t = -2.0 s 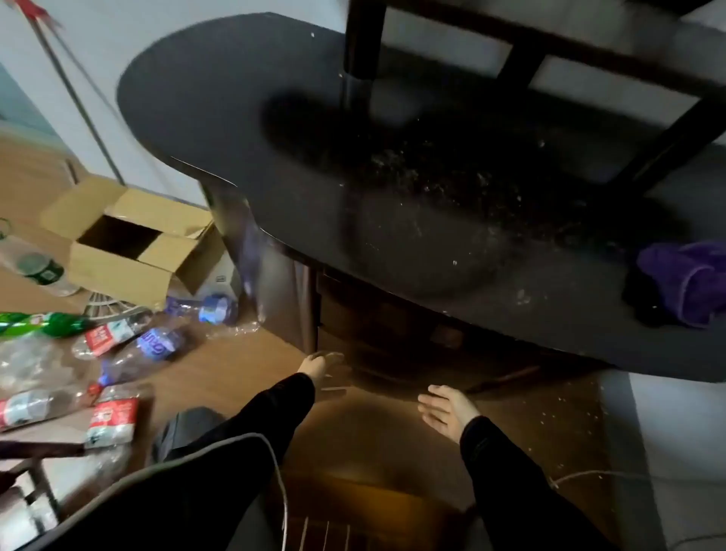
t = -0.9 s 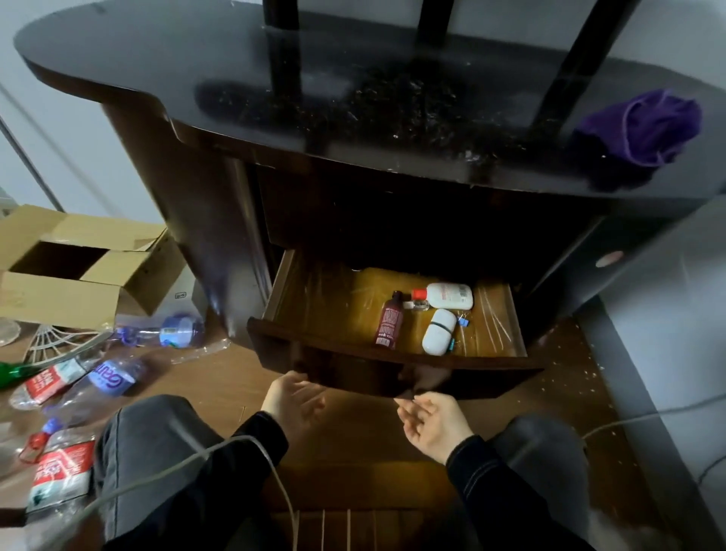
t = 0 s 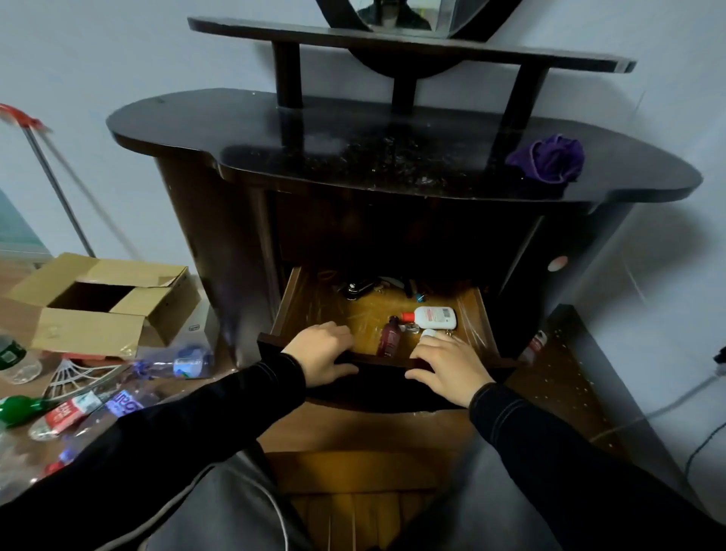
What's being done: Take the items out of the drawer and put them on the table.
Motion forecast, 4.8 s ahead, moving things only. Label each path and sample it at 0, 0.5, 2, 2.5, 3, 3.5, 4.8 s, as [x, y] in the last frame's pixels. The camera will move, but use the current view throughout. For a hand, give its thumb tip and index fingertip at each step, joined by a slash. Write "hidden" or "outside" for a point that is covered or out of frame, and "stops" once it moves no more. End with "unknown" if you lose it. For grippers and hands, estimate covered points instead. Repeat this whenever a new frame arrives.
wooden drawer: [386, 335] [381, 367] [383, 361] stops
dark red bottle: [389, 339] [389, 339] [375, 364] [346, 336] [348, 315] [294, 111] [299, 91]
white bottle with red cap: [432, 317] [432, 317] [432, 317] [431, 364] [427, 315] [389, 154] [327, 129]
left hand: [359, 368]/[350, 350] [356, 443]/[344, 428] [388, 351]/[376, 343] [360, 322]/[352, 315] [366, 307]/[359, 294] [311, 88]/[297, 73] [306, 119]/[293, 109]
right hand: [403, 369]/[412, 356] [410, 447]/[418, 436] [432, 371]/[432, 381] [435, 369]/[425, 338] [411, 321]/[421, 304] [378, 124]/[386, 146] [335, 133]/[331, 117]

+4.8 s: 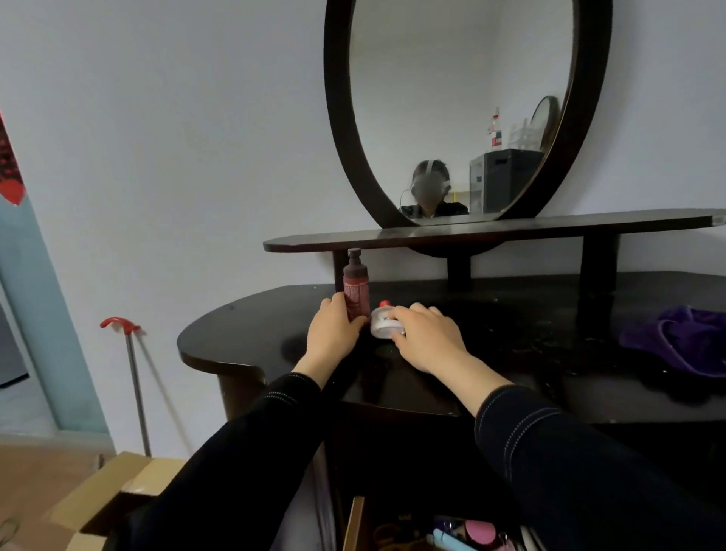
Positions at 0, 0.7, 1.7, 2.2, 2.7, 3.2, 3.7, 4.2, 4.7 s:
white capsule-shaped container: outside outside outside outside outside outside outside [393, 411] [424, 335]
black and silver stapler: outside outside outside outside outside outside outside [494, 376] [469, 320]
left hand: [364, 315]/[350, 307] [416, 543]/[417, 492] outside outside outside outside outside [417, 414]/[390, 378] [423, 334]/[424, 310]
right hand: [396, 328]/[390, 310] [476, 496]/[456, 469] outside outside outside outside outside [467, 370]/[490, 360] [461, 332]/[483, 316]

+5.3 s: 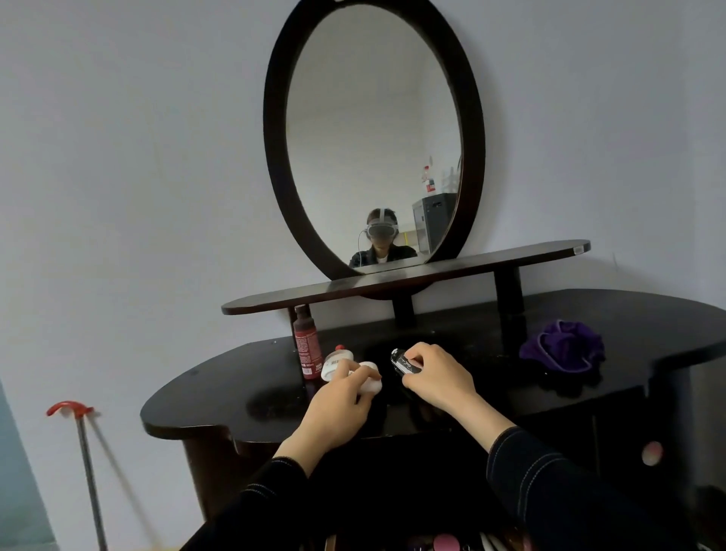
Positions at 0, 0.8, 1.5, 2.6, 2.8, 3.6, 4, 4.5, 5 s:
black and silver stapler: [405, 362] [388, 369] stops
white cosmetic tube: outside outside outside outside outside outside outside [369, 534] [346, 375]
black makeup brush: outside outside outside outside outside outside outside [429, 492] [374, 392]
left hand: [371, 390]/[378, 377] [358, 378]/[349, 372] outside outside outside outside outside [379, 537]/[387, 548] [354, 395]/[345, 387]
right hand: [408, 376]/[405, 360] [386, 387]/[384, 352] outside/[484, 550] outside outside outside outside [466, 461]/[457, 456] [397, 366]/[399, 373]

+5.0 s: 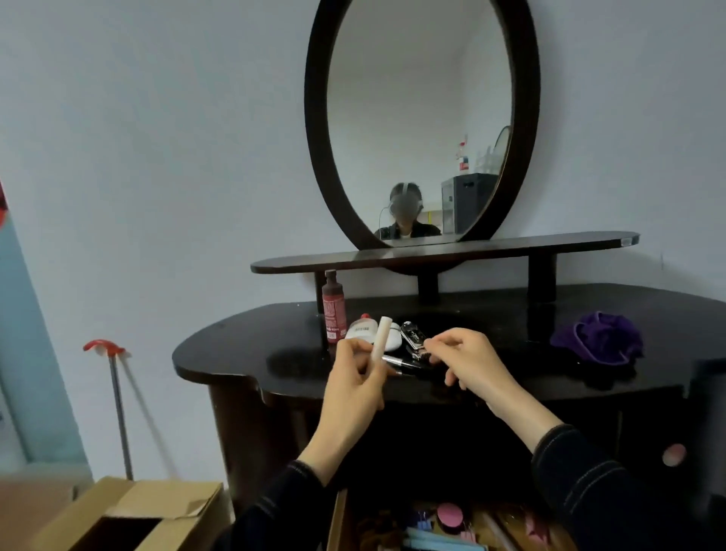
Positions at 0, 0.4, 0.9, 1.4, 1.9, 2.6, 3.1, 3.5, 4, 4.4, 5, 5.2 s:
white cosmetic tube: [380, 341] [461, 325] [455, 337] [426, 336] [437, 370] stops
black makeup brush: [399, 362] [379, 362] [356, 361] stops
light blue sealing clips: [442, 542] [442, 542] [442, 542] [442, 542] [442, 542] [442, 542] [432, 542] outside outside outside outside [418, 541]
beige cosmetic tube: [499, 531] [499, 531] [499, 531] [499, 531] [499, 531] [499, 531] [499, 531] [499, 531] [489, 532] [491, 533] [494, 538] [515, 519]
left hand: [382, 362]/[375, 354] [433, 348]/[414, 352] [381, 370]/[378, 373] [372, 371]/[377, 370] [371, 356]/[373, 359] outside outside outside outside outside outside [438, 509]/[450, 521]
right hand: [426, 340]/[427, 347] [452, 325]/[446, 338] [446, 336]/[455, 338] [418, 370]/[413, 340] [424, 361]/[433, 322] outside outside/[462, 532] outside outside [503, 546]/[498, 517] [514, 532]/[503, 523] [536, 499]/[518, 508]

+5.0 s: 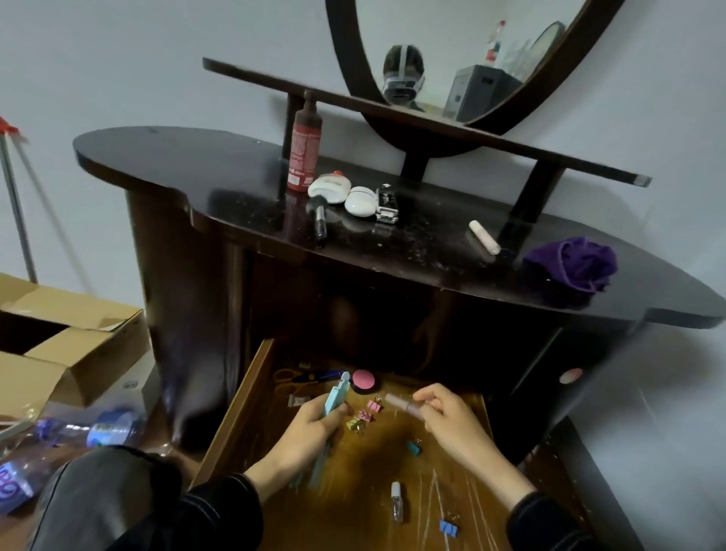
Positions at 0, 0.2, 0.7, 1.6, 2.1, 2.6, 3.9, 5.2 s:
white cosmetic tube: [484, 237] [484, 237] [484, 237] [475, 231] [410, 216] [400, 213] [402, 221] [402, 221]
light blue sealing clips: [327, 423] [345, 391] [375, 220] [367, 219] [362, 218] [360, 215] [431, 217] [419, 223]
beige cosmetic tube: [405, 406] [433, 394] [469, 322] [484, 230] [418, 215] [409, 212] [411, 221] [411, 221]
left hand: [344, 407]/[350, 416] [368, 373]/[375, 385] [405, 197]/[404, 213] [397, 191]/[398, 207] [391, 186]/[394, 202] [382, 178]/[385, 197] [395, 217]/[403, 219] [351, 474]/[357, 482]
right hand: [421, 404]/[413, 396] [457, 384]/[438, 387] [502, 312]/[479, 317] [484, 232]/[495, 231] [409, 218]/[422, 215] [404, 205]/[411, 222] [432, 218]/[441, 232] [410, 462]/[406, 458]

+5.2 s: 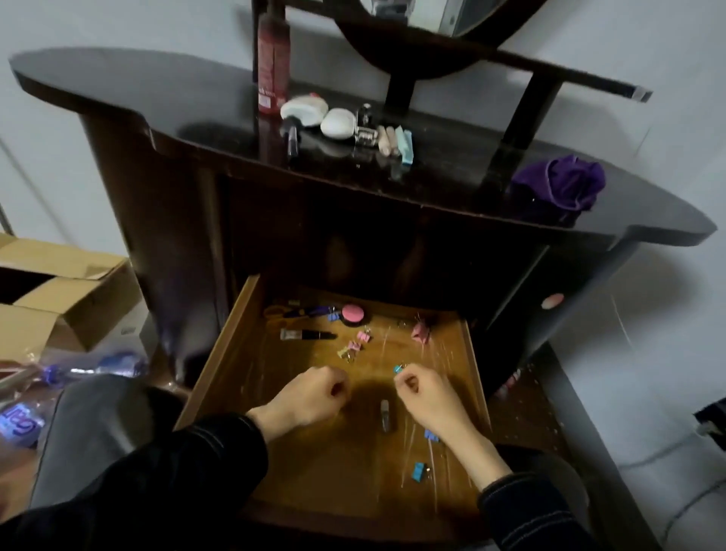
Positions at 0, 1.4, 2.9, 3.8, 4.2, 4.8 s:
teal binder clip: [419, 471] [346, 408] [336, 394] [314, 383] stops
blue binder clip: [431, 435] hidden [327, 393] [317, 379] stops
teal binder clip: [399, 369] [399, 369] [397, 370] [311, 387] stops
yellow binder clip: [345, 352] [345, 352] [345, 352] [345, 352] [348, 361] [346, 371]
small pink binder clip: [355, 345] [355, 345] [355, 345] [355, 345] [354, 354] [354, 368]
left hand: [341, 391]/[347, 398] [356, 390]/[362, 405] [338, 386]/[350, 386] [322, 370]/[329, 377] stops
right hand: [397, 379]/[393, 376] [392, 396]/[386, 393] [403, 360]/[404, 344] [360, 357]/[356, 337] [358, 365]/[347, 349] [355, 369]/[352, 372]

